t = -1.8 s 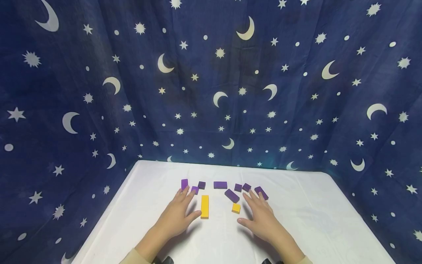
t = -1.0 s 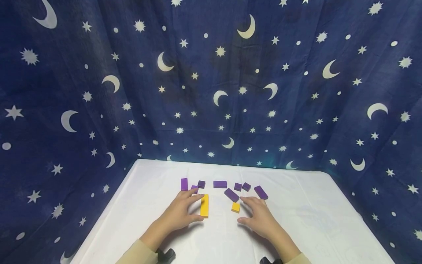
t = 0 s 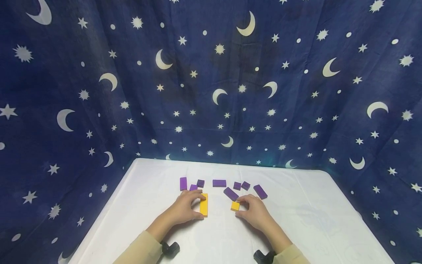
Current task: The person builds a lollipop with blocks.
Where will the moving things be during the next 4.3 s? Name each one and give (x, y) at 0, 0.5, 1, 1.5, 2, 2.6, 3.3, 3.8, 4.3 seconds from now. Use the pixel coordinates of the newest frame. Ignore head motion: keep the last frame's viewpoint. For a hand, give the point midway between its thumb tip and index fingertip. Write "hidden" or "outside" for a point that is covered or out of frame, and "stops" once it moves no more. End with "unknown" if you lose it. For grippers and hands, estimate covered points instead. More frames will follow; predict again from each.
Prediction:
long yellow block: (204, 205) (204, 205) (204, 205) (204, 207) (205, 214) (208, 224) (213, 230) stops
small yellow square block: (235, 206) (235, 206) (235, 206) (234, 206) (230, 207) (227, 208) (224, 210) stops
left hand: (205, 210) (205, 210) (205, 211) (205, 213) (207, 219) (210, 231) (215, 237) stops
right hand: (238, 209) (237, 208) (238, 208) (236, 208) (233, 208) (229, 210) (225, 211) stops

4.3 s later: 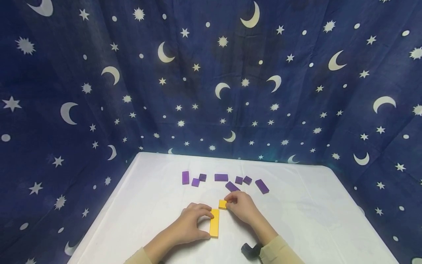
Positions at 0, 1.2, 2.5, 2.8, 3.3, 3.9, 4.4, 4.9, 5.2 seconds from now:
left hand: (214, 229) (214, 229) (214, 218) stops

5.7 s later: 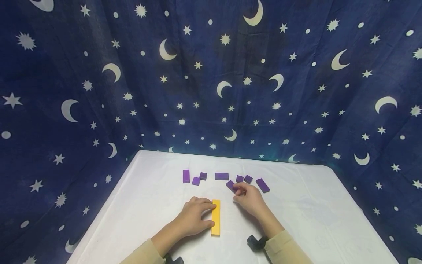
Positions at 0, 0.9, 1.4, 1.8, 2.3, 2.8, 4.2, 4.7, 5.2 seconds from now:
purple rectangular block: (233, 187) (234, 188) (233, 187) (233, 187) (233, 187) (231, 189) (222, 193) (221, 195) (219, 196)
right hand: (235, 193) (239, 191) (238, 191) (238, 191) (238, 190) (237, 191) (227, 196) (225, 197) (224, 199)

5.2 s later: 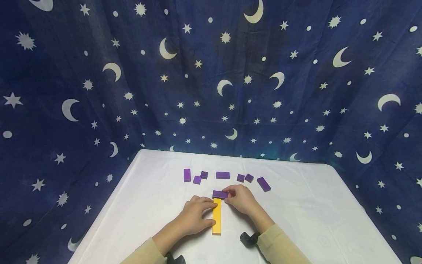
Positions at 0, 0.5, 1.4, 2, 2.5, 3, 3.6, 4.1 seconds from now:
left hand: (218, 214) (218, 214) (218, 215) (218, 214) (218, 214) (218, 213) (216, 205) (220, 206)

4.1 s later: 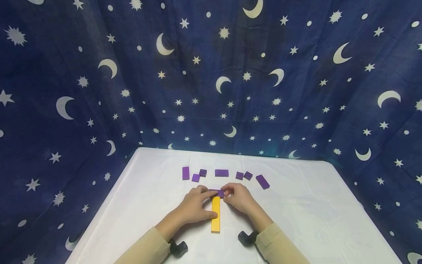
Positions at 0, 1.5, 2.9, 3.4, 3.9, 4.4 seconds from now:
right hand: (223, 196) (224, 196) (237, 189) (243, 184) (247, 180) (252, 178)

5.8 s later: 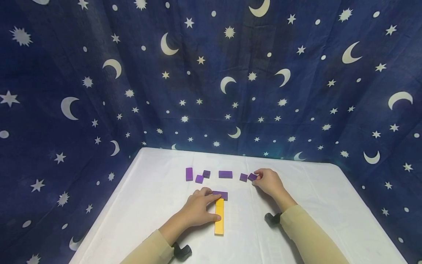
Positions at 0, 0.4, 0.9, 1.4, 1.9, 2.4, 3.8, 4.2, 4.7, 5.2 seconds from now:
small purple square block: (253, 177) (253, 178) (253, 178) (251, 179) (246, 181) (241, 183) (229, 189) stops
right hand: (256, 179) (256, 180) (257, 179) (255, 180) (250, 182) (244, 185) (232, 190) stops

